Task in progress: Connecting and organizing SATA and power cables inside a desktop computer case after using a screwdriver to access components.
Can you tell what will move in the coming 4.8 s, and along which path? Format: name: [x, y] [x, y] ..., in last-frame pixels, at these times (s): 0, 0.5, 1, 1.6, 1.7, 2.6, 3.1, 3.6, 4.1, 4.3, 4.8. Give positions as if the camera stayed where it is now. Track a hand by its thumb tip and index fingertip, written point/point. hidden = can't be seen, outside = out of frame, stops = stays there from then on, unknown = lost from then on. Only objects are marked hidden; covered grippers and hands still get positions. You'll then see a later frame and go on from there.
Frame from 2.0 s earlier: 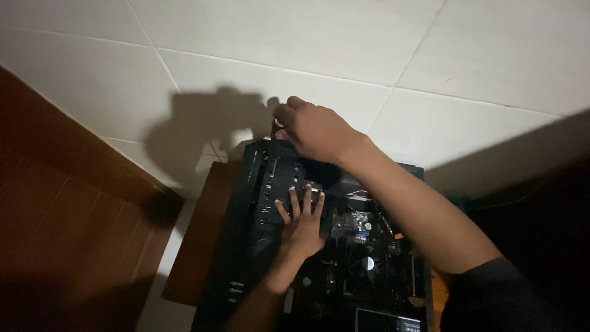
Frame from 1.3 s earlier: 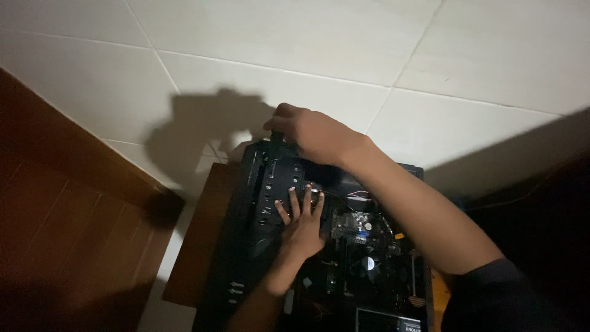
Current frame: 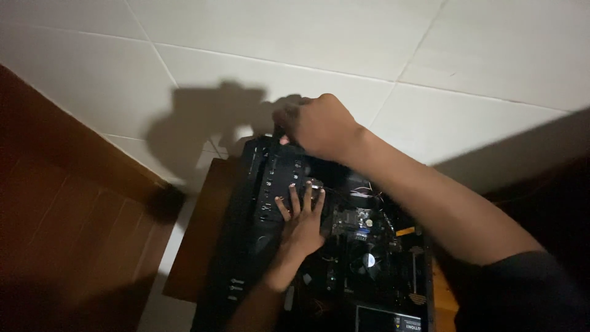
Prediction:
right hand: [275, 137]/[293, 125] [271, 138]/[263, 124] [267, 135]/[282, 124] [253, 134]/[260, 124] [247, 131]/[261, 134] [239, 117]/[250, 105] [249, 119]/[261, 144] [242, 119]/[267, 133] [258, 99]/[257, 125] [248, 101]/[254, 128] [245, 118]/[260, 138]

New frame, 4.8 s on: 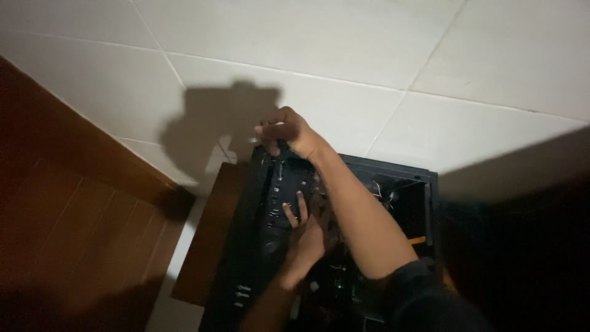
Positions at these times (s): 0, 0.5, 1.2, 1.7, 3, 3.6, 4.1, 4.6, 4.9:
screwdriver with dark handle: [281, 150] [281, 154] [310, 123] [489, 249] [444, 226] [444, 227] [446, 226] [446, 225] [452, 228]
left hand: [324, 238]/[328, 204] [345, 243]/[324, 194] [332, 241]/[331, 201] [322, 242]/[318, 194] [270, 189]/[251, 168] [329, 196]/[328, 185] [333, 194]/[327, 186] [339, 211]/[331, 185] [336, 214]/[330, 187]
right hand: [255, 129]/[269, 149] [257, 118]/[269, 148] [284, 77]/[298, 106] [408, 208]/[434, 187] [432, 228]/[440, 212] [431, 227]/[439, 212] [434, 227]/[440, 213] [434, 224]/[441, 212] [431, 220]/[442, 217]

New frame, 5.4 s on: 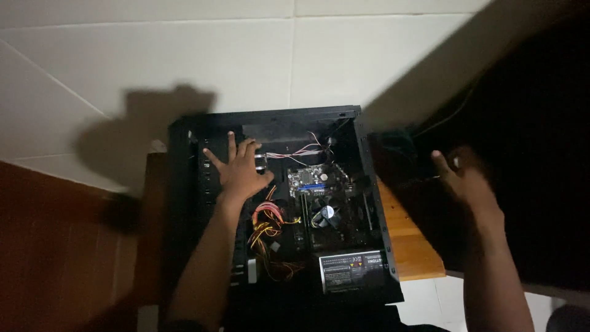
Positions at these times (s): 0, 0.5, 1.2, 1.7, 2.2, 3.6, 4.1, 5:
screwdriver with dark handle: [447, 172] [394, 208] hidden hidden hidden hidden hidden hidden
multicolored power cable bundle: [267, 224] [267, 224] [267, 224] [267, 224] [267, 224] [267, 224] [267, 223] [299, 226]
left hand: [272, 174]/[259, 146] [269, 175]/[258, 150] [272, 175]/[260, 148] [274, 174]/[260, 147] [273, 174]/[260, 147] [272, 175]/[260, 145] [272, 176]/[263, 147] [275, 173]/[276, 161]
right hand: [440, 156]/[448, 160] [399, 239]/[406, 240] [378, 244]/[380, 231] [398, 243]/[396, 227] [395, 224]/[426, 214] [324, 277]/[342, 238] [274, 241]/[253, 225] [325, 223]/[314, 218]

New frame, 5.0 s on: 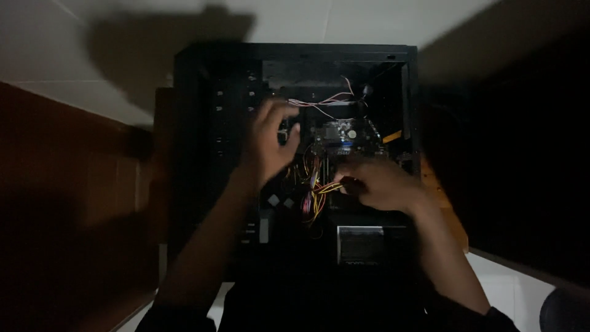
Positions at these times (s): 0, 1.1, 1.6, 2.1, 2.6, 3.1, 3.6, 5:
multicolored power cable bundle: [318, 192] [312, 183] [312, 180] [313, 181] [307, 183] [309, 175] [318, 177] [323, 168]
left hand: [296, 125]/[298, 111] [312, 176]/[312, 148] [309, 180]/[319, 159] [304, 187]/[314, 173] [290, 181]/[299, 176] [287, 168]/[284, 168] [305, 174]/[305, 165] [307, 176]/[305, 173]
right hand: [349, 190]/[336, 183] [315, 175]/[319, 142] [350, 159]/[348, 145] [310, 200]/[311, 170] [314, 184]/[310, 170] [320, 163]/[324, 150] [328, 158]/[319, 169] [360, 188]/[335, 175]

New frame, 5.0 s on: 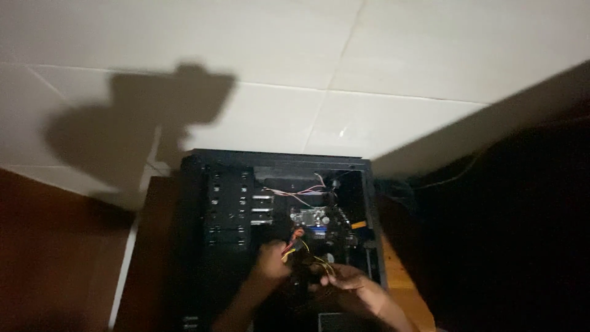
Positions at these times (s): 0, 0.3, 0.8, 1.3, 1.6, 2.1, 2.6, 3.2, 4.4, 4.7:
multicolored power cable bundle: [303, 256] [308, 257] [315, 270] [311, 262] [309, 255] [298, 259] [284, 271] [279, 252] [295, 249] [295, 249]
left hand: [289, 263]/[287, 261] [283, 262]/[287, 252] [284, 246]/[286, 251] [292, 262]/[293, 254] [289, 257]/[298, 234] [298, 295]/[305, 276] [273, 283]/[279, 300] [248, 254]/[257, 266] stops
right hand: [338, 279]/[316, 266] [354, 274]/[335, 262] [357, 262]/[346, 280] [322, 247]/[324, 264] [313, 250]/[308, 261] [294, 268]/[288, 260] [266, 276]/[264, 272] [308, 269]/[309, 267] [333, 250]/[328, 238] [333, 257]/[318, 252]

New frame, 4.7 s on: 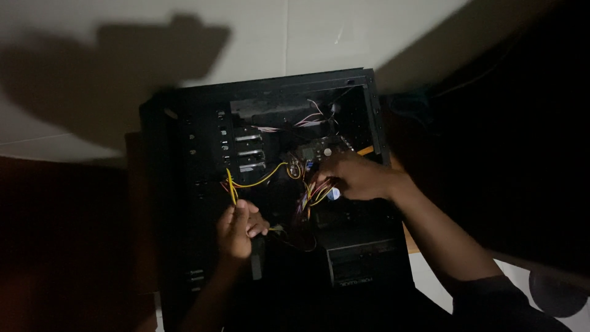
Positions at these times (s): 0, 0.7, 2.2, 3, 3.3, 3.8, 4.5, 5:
multicolored power cable bundle: [290, 187] [282, 195] [301, 184] [306, 178] [298, 177] [282, 176] [290, 182] [292, 185]
left hand: [239, 202]/[255, 212] [243, 203]/[259, 213] [269, 194]/[273, 197] [304, 167]/[287, 177] [289, 173]/[284, 181] [274, 175]/[273, 171] [283, 174]/[285, 174] [295, 185]/[280, 187]
right hand: [335, 190]/[317, 186] [319, 208]/[312, 206] [350, 169]/[350, 160] [361, 177]/[360, 169] [329, 187]/[328, 180] [293, 157]/[296, 148] [314, 180]/[304, 165] [308, 185]/[305, 163]

